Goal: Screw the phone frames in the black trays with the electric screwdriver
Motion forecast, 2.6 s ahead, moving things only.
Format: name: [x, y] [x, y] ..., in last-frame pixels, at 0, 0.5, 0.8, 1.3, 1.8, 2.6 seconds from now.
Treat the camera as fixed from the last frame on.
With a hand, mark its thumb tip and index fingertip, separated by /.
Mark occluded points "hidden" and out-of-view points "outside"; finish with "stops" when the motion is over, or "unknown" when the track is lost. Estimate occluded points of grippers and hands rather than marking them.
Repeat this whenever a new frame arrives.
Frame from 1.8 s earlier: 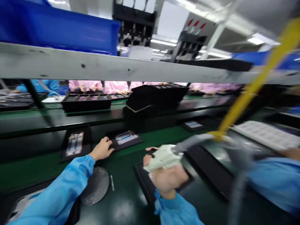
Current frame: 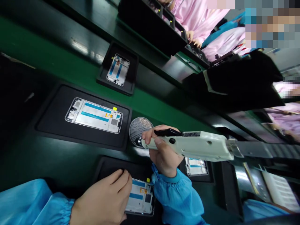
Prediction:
pale green electric screwdriver: [190, 146] [222, 161] outside [217, 216] [213, 215] [211, 216]
left hand: [131, 211]/[131, 186] [130, 210]/[130, 183] [130, 204]/[130, 177] [131, 203]/[130, 176] [131, 204]/[131, 178] [132, 207]/[132, 178]
right hand: [156, 137]/[160, 130] [177, 146]/[181, 135] [195, 198]/[196, 180] [169, 192]/[169, 177] [168, 190]/[167, 176] [162, 190]/[163, 181]

